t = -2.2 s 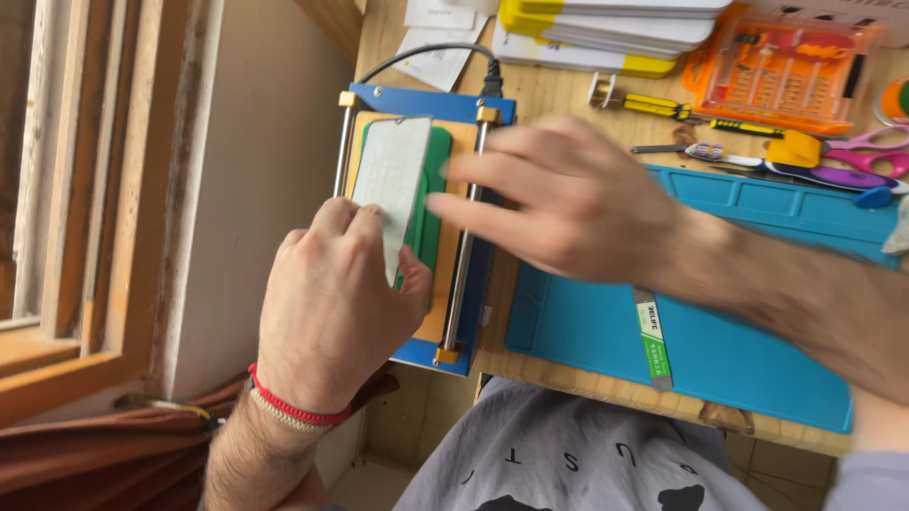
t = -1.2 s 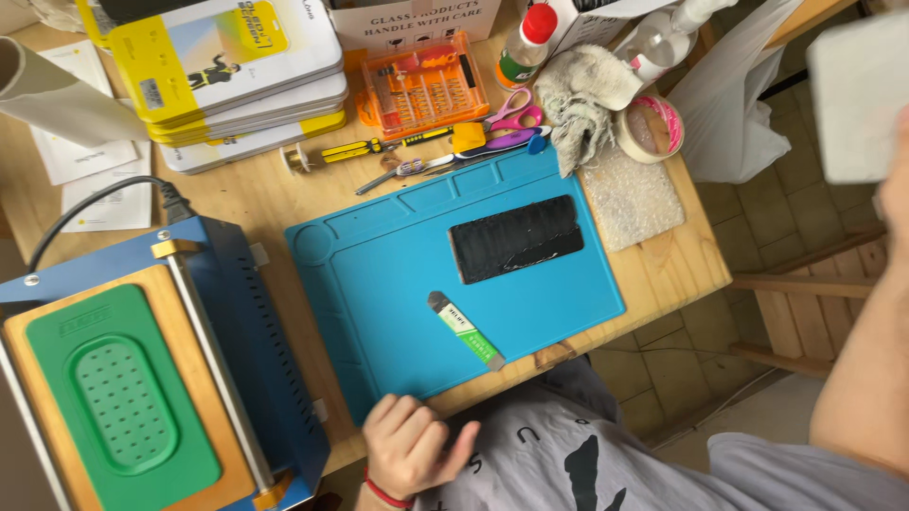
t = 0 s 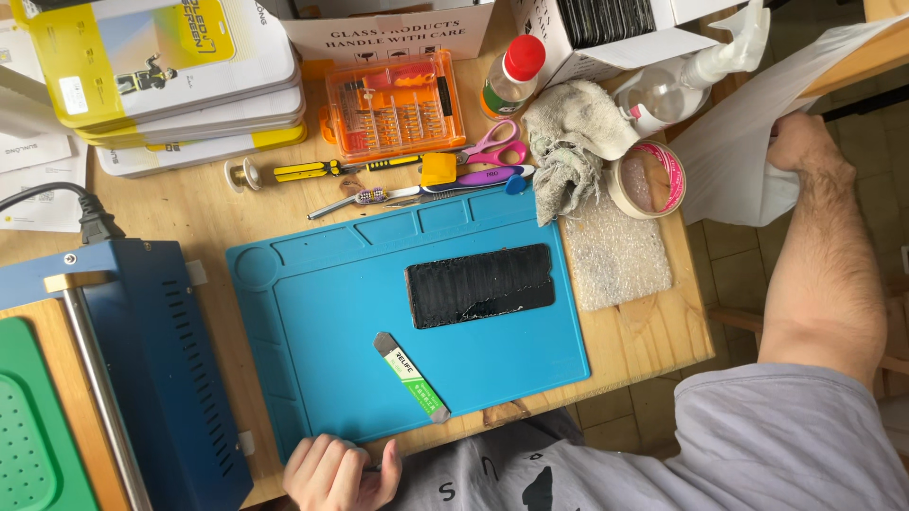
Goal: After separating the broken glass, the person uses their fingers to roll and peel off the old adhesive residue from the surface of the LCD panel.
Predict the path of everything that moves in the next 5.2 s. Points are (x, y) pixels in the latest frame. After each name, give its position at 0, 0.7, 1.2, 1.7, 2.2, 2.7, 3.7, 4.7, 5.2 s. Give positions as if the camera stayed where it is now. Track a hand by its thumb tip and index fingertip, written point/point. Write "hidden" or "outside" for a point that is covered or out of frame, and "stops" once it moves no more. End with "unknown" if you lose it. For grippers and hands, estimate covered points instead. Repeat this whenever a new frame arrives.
green and white metal pry tool: (412, 378) (412, 378) (412, 378) (412, 378) (412, 378) (412, 378) (410, 404) (435, 198) (446, 211)
left hand: (391, 436)/(359, 478) (393, 452)/(355, 484) (399, 449)/(363, 450) (376, 494)/(382, 494) outside/(346, 406) outside outside outside outside
right hand: (776, 147)/(771, 153) (803, 192)/(794, 185) (686, 292)/(685, 290) (392, 457)/(387, 438) outside (455, 424)/(432, 394) (383, 375)/(405, 392) (462, 193)/(459, 191) (496, 333)/(480, 248)

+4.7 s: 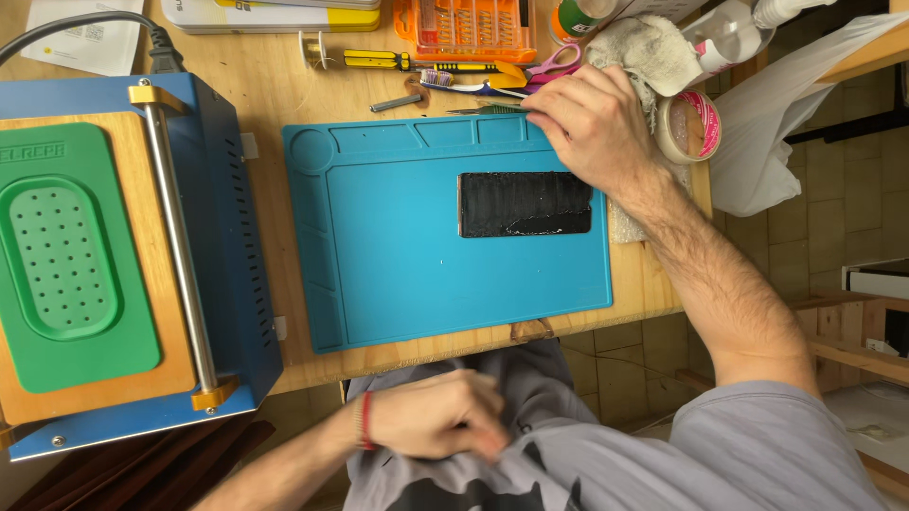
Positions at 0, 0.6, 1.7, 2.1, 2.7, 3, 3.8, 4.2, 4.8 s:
black LCD panel: (524, 203) (524, 203) (503, 271) (498, 182) (516, 186) (508, 230) (551, 244) (529, 219) (504, 210)
left hand: (504, 456)/(493, 460) (565, 441)/(561, 445) (441, 207)/(531, 221) (483, 211)/(482, 160) (490, 164)/(494, 157) (499, 238)/(500, 166) (535, 221)/(529, 223) (496, 237)/(512, 212) (473, 197)/(479, 202)
right hand: (529, 113)/(528, 109) (541, 254)/(542, 166) (531, 290)/(485, 245) (558, 134)/(543, 112) (550, 168)/(550, 148) (550, 219)/(551, 207) (551, 238)/(549, 218) (534, 210)/(552, 183) (515, 196)/(518, 171)

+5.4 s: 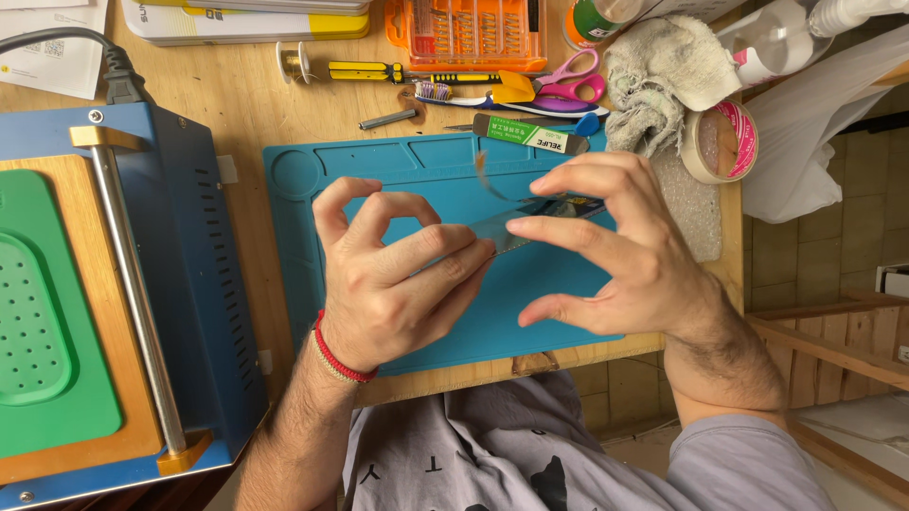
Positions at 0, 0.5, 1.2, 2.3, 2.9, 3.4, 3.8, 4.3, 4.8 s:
black LCD panel: (511, 227) (524, 222) (526, 261) (534, 275) (518, 301) (533, 268) (552, 263) (539, 263) (562, 239)
left hand: (486, 238)/(491, 247) (502, 275)/(487, 202) (500, 256)/(515, 233) (508, 282)/(482, 223) (529, 283)/(501, 251) (486, 274)/(483, 193) (512, 253)/(486, 197) (503, 247)/(489, 194) (485, 241)/(447, 188)
right hand: (508, 304)/(517, 221) (551, 209)/(554, 219) (534, 293)/(549, 257) (550, 277)/(571, 250) (645, 324)/(568, 256) (590, 256)/(597, 241) (641, 274)/(608, 218) (562, 243)/(575, 229) (657, 211)/(645, 184)

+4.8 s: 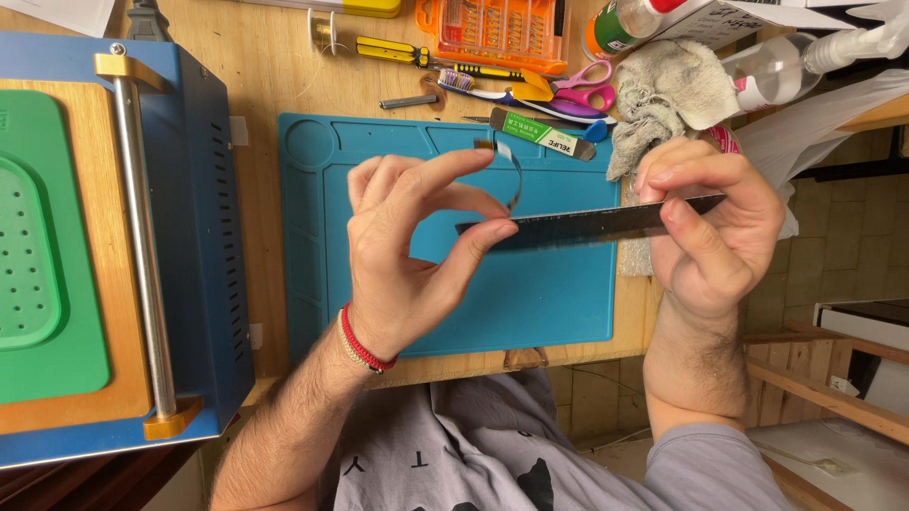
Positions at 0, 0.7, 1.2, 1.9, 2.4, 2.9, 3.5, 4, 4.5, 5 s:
black LCD panel: (585, 226) (543, 232) (539, 224) (533, 254) (548, 249) (537, 266) (535, 269) (552, 260) (543, 237) (539, 237)
left hand: (515, 219)/(486, 162) (521, 250)/(532, 202) (505, 219)/(490, 176) (533, 260)/(520, 194) (516, 243)/(487, 176) (538, 262)/(518, 199) (532, 250)/(512, 196) (538, 252)/(518, 233) (531, 246)/(504, 175) (529, 246)/(511, 197)
right hand: (673, 209)/(661, 184) (563, 220)/(565, 219) (576, 220)/(578, 216) (557, 252)/(561, 245) (597, 255)/(605, 228) (559, 271)/(580, 230) (586, 292)/(592, 243) (566, 261)/(579, 241) (623, 213)/(639, 197) (669, 290)/(599, 200)

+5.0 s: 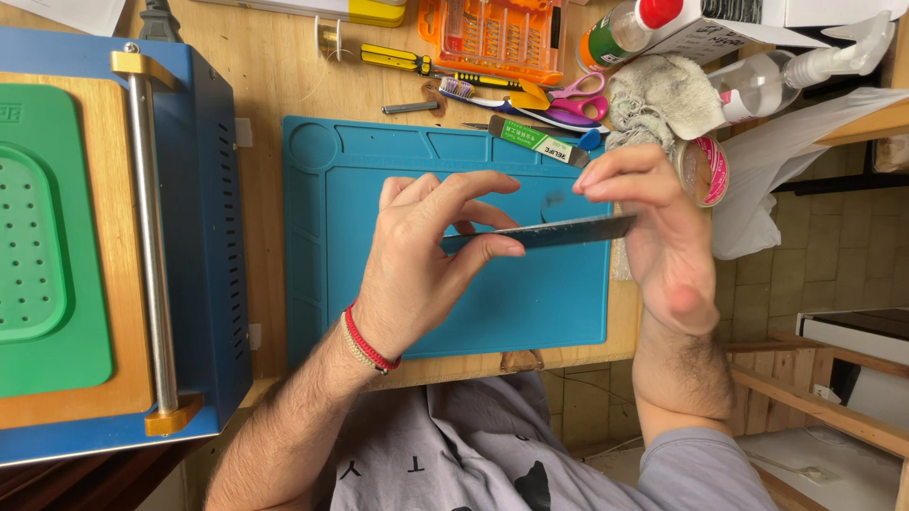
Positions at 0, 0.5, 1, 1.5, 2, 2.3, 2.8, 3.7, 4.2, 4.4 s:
black LCD panel: (540, 234) (540, 223) (539, 233) (538, 226) (516, 186) (517, 195) (511, 174) (562, 184) (524, 175) (505, 174)
left hand: (530, 243)/(512, 197) (549, 294)/(514, 177) (525, 232)/(479, 174) (549, 313)/(512, 173) (481, 175)/(489, 146) (428, 142)/(486, 136) (368, 128)/(458, 96) (422, 153)/(468, 165) (455, 170)/(492, 149) (432, 164)/(474, 146)
right hand: (665, 284)/(596, 200) (602, 201)/(604, 188) (608, 235)/(576, 185) (572, 215)/(574, 209) (559, 181)/(552, 160) (557, 176)/(528, 153) (627, 146)/(541, 143) (657, 175)/(585, 136) (582, 185)/(559, 144) (607, 199)/(596, 149)

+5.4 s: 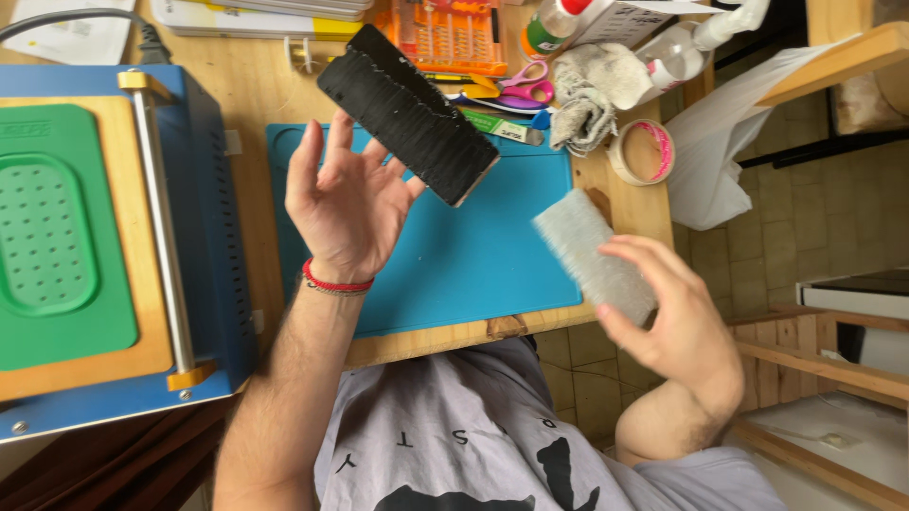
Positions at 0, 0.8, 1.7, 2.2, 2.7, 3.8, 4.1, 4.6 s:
black LCD panel: (408, 115) (474, 156) (438, 212) (429, 224) stops
bubble wrap piece: (594, 258) (394, 228) stops
left hand: (314, 128)/(362, 98) (440, 188)/(449, 135) (336, 188)/(363, 132) (418, 401)/(367, 379) (429, 330)/(372, 281) (435, 256)/(390, 190) (438, 259)/(381, 177) (433, 252)/(378, 170)
right hand: (594, 309)/(593, 247) (466, 228)/(512, 130) (461, 265)/(466, 180) (471, 302)/(502, 243) (496, 307)/(539, 272) (526, 202)/(512, 200) (435, 255)/(406, 198) (442, 255)/(419, 204)

